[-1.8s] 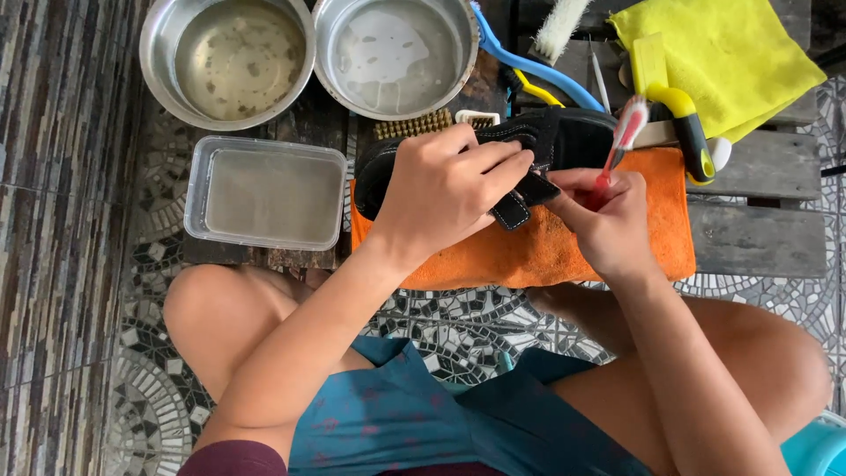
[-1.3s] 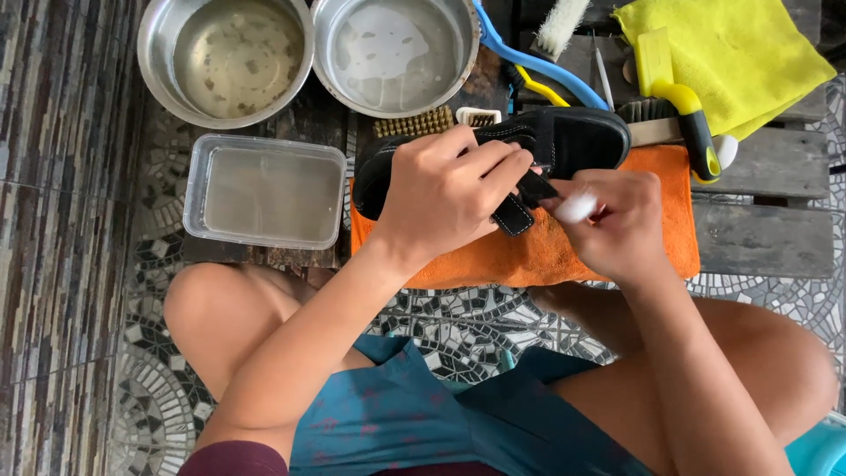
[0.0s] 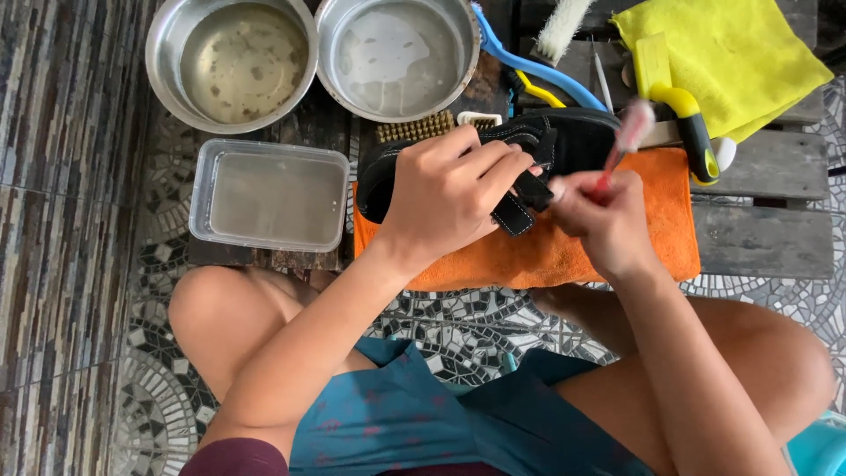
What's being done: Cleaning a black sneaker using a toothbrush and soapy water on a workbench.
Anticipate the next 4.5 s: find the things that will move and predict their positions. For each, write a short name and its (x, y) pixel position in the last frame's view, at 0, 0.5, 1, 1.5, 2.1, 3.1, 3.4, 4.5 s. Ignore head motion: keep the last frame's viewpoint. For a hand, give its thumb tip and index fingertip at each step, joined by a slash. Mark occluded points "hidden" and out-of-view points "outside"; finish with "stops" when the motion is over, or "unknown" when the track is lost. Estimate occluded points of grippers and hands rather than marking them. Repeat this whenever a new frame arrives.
black sneaker with straps: (509, 143) (508, 143) (512, 146) (508, 154) (493, 158) (505, 159) (502, 161) (496, 160)
red toothbrush: (613, 161) (610, 152) (598, 185) (620, 198) (580, 188) (557, 196) (556, 158) (561, 232)
left hand: (516, 151)/(522, 163) (518, 154)/(521, 162) (519, 161)/(520, 153) (536, 167)/(508, 151) (518, 179)/(501, 153) (490, 161)/(520, 130) (490, 160)/(522, 133) (495, 150)/(511, 115)
right hand: (547, 190)/(551, 212) (545, 185)/(545, 197) (543, 230)/(545, 228) (581, 196)/(564, 224) (522, 197)/(522, 184) (520, 211)/(525, 235) (517, 188)/(518, 200) (544, 248)/(518, 250)

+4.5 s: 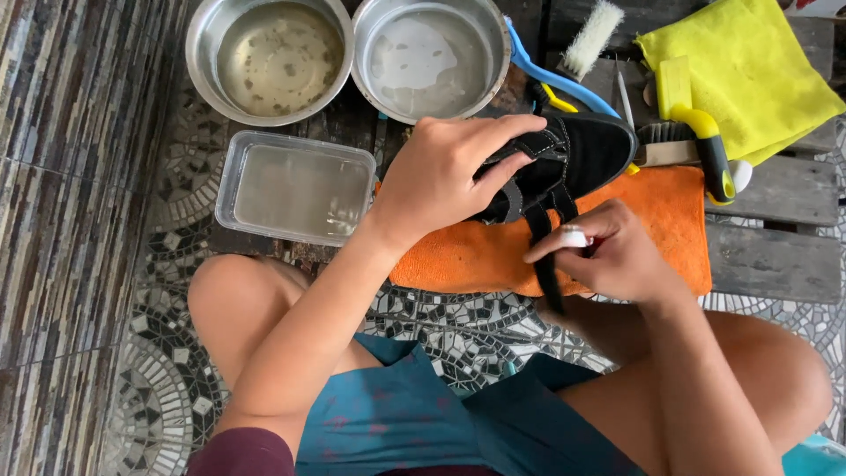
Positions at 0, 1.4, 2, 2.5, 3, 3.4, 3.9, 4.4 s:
black sneaker with straps: (525, 167) (511, 153) (519, 158) (511, 165) (514, 167) (519, 182) stops
red toothbrush: (582, 241) (600, 148) (597, 226) (574, 281) (570, 286) (559, 303) (518, 292) (584, 287)
left hand: (528, 156)/(546, 123) (532, 155)/(548, 126) (536, 170)/(540, 131) (512, 206)/(502, 142) (489, 187)/(505, 204) (492, 198)/(480, 224) (479, 214)/(475, 226) (501, 217)/(471, 246)
right hand: (563, 256)/(538, 256) (514, 185)/(545, 191) (526, 257)/(521, 250) (531, 278)/(513, 285) (540, 287)/(518, 286) (540, 299)/(511, 298) (542, 281)/(499, 275) (586, 312)/(540, 285)

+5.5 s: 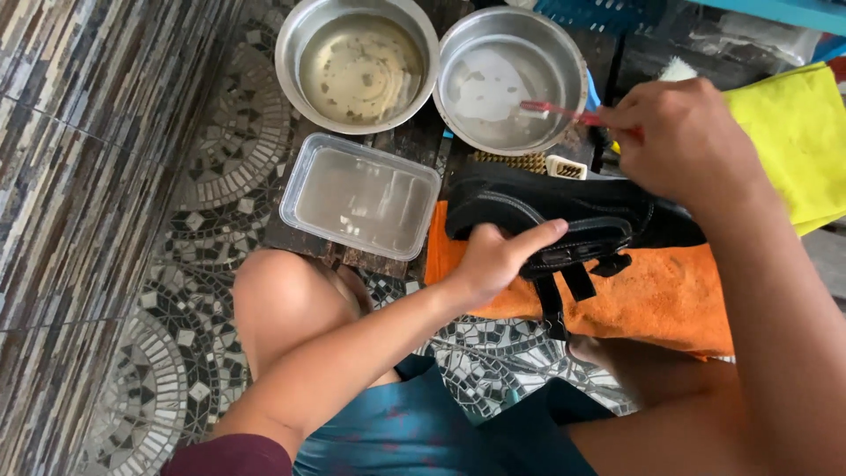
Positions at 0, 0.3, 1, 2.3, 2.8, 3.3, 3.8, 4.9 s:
red toothbrush: (582, 118) (579, 120) (623, 122) (776, 277) (614, 247) (648, 252) (669, 242) (693, 240)
left hand: (563, 230)/(502, 263) (563, 235)/(501, 262) (567, 231)/(505, 260) (553, 254)/(499, 277) (557, 268)/(542, 294) (552, 267)/(504, 291) (552, 268)/(502, 292) (550, 262)/(499, 290)
right hand: (636, 130)/(594, 113) (635, 133)/(591, 120) (689, 142)/(641, 126) (781, 268)/(784, 269) (627, 233)/(642, 259) (656, 237)/(681, 259) (695, 235)/(712, 262) (696, 230)/(724, 246)

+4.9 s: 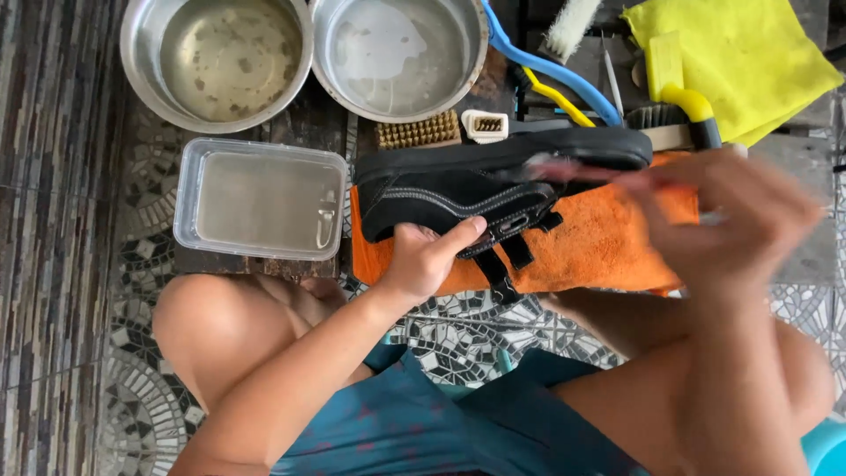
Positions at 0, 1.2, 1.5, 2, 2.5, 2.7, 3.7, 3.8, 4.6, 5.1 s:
red toothbrush: (615, 177) (636, 177) (644, 179) (645, 170) (544, 220) (612, 182) (553, 181) (532, 184) (633, 163) (540, 178)
left hand: (477, 227)/(429, 268) (474, 224)/(423, 259) (472, 234)/(479, 222) (467, 232)/(475, 232) (474, 229)/(441, 267) (476, 225)/(438, 255) (477, 234)/(421, 262) (470, 245)/(476, 241) (476, 228)/(417, 256) (477, 231)/(418, 259)
right hand: (614, 165)/(647, 177) (639, 165)/(672, 176) (644, 165)/(680, 177) (640, 165)/(673, 166) (540, 211)/(573, 226) (622, 168)/(647, 195) (561, 159)/(580, 181) (527, 174)/(561, 186) (645, 143)/(676, 165) (536, 162)/(576, 188)

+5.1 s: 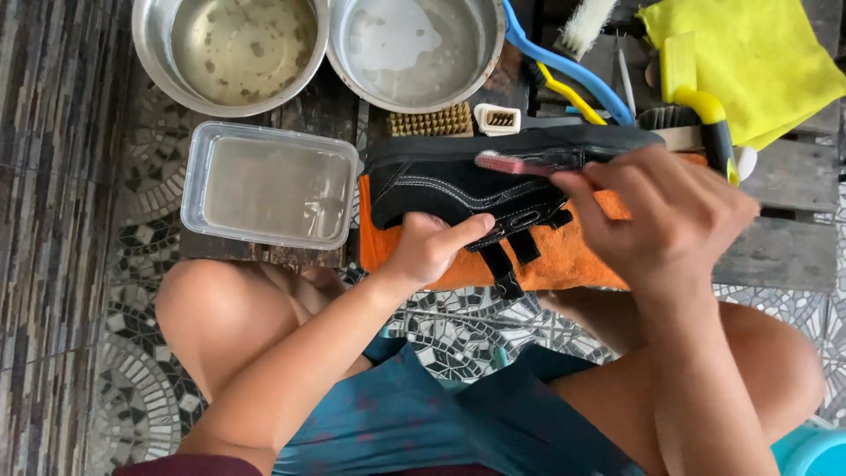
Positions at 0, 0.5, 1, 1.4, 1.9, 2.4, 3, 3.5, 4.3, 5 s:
red toothbrush: (555, 172) (622, 158) (546, 193) (603, 176) (578, 205) (616, 186) (660, 159) (561, 187) (584, 167) (623, 164)
right hand: (552, 155)/(592, 183) (629, 140)/(663, 165) (540, 184)/(570, 191) (605, 162)/(645, 182) (584, 192)/(607, 206) (616, 179)/(643, 189) (678, 141)/(698, 171) (564, 171)/(590, 189) (585, 157)/(621, 172) (630, 145)/(661, 169)

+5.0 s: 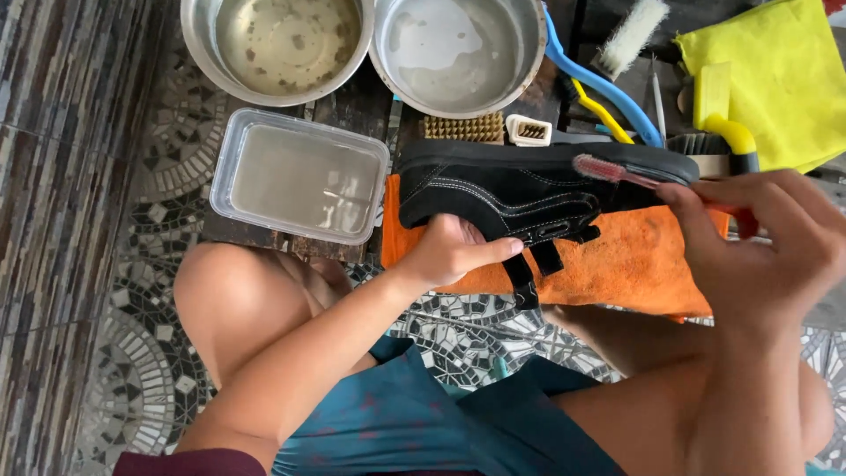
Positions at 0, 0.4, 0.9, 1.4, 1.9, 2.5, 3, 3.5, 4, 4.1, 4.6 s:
red toothbrush: (657, 186) (631, 196) (639, 197) (621, 215) (683, 193) (666, 209) (601, 245) (678, 212) (636, 224) (702, 195) (626, 218)
right hand: (666, 169)/(696, 195) (654, 182)/(663, 200) (660, 176)/(670, 194) (626, 209)/(652, 219) (688, 184)/(726, 200) (678, 194)/(704, 216) (598, 243)/(634, 250) (688, 206)/(713, 223) (652, 224)/(664, 231) (717, 182)/(733, 209) (639, 224)/(669, 243)

